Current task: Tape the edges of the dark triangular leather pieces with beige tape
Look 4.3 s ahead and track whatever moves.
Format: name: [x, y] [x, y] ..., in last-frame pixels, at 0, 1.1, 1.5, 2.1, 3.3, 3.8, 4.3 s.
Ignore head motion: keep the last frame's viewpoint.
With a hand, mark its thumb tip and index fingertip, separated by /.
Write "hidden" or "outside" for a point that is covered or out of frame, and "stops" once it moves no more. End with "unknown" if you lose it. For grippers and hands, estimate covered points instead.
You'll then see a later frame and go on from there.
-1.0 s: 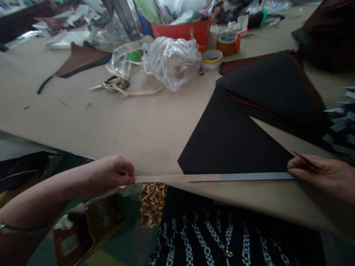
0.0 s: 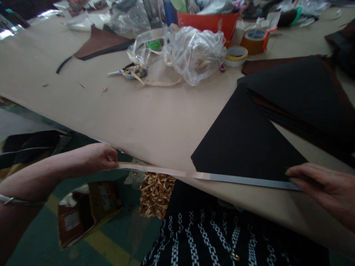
beige tape strip: [161, 171] [151, 171] [155, 169] [131, 161] [193, 225] [170, 176] [194, 193]
blade with yellow handle: [311, 181] [215, 192] [211, 190] [217, 176] [206, 188] [322, 142] [334, 183]
left hand: [115, 164]/[110, 171] [108, 165]/[92, 171] [118, 148]/[114, 157] [189, 174]/[186, 178] [202, 198]/[197, 208] [180, 150]/[171, 160] [215, 166]/[205, 172]
right hand: [290, 181]/[286, 180] [224, 185]/[204, 179] [223, 183]/[196, 177] [223, 178]/[224, 186] [204, 183]/[199, 179] [310, 149]/[308, 148] [313, 190]/[309, 185]

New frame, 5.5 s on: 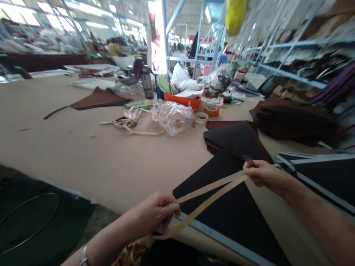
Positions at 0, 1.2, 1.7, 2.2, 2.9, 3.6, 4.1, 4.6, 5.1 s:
beige tape strip: [210, 191] [168, 172] [104, 207] [27, 248] hidden hidden hidden hidden hidden
blade with yellow handle: [250, 161] [201, 151] [130, 192] [31, 250] [201, 161] [200, 160] [205, 161] stops
left hand: [181, 207]/[179, 219] [100, 207]/[92, 221] unknown
right hand: [242, 171]/[248, 173] [181, 165]/[190, 171] unknown

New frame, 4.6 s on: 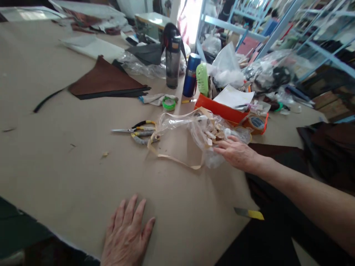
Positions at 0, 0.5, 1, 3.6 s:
clear plastic bag: [215, 139] [218, 133] [221, 141] [187, 121]
beige tape roll with tangled loose tape: [214, 133] [214, 133] [214, 129] [169, 140]
left hand: [149, 219]/[144, 201] [214, 151]/[216, 151] [217, 138]/[220, 129] [169, 124]/[177, 123]
right hand: [224, 151]/[215, 151] [230, 150]/[228, 150] [241, 139]/[239, 130] [210, 91]/[211, 103]

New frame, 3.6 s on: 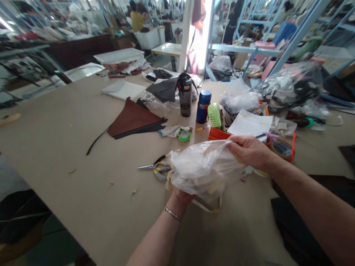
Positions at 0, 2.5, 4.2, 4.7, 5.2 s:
clear plastic bag: [204, 167] outside hidden outside outside
beige tape roll with tangled loose tape: [189, 181] [155, 178] [174, 173] [190, 181] [189, 183]
left hand: [188, 168]/[195, 166] [141, 183]/[145, 172] [165, 174]/[171, 165] [198, 202]/[207, 185] [201, 198]/[204, 177]
right hand: [225, 145]/[226, 152] outside unknown

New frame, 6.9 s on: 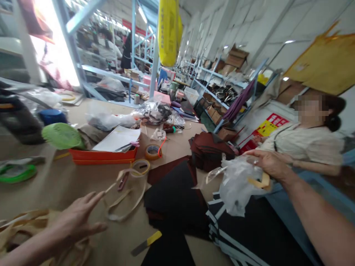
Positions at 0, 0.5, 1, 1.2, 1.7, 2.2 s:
clear plastic bag: hidden [177, 218] outside outside hidden hidden

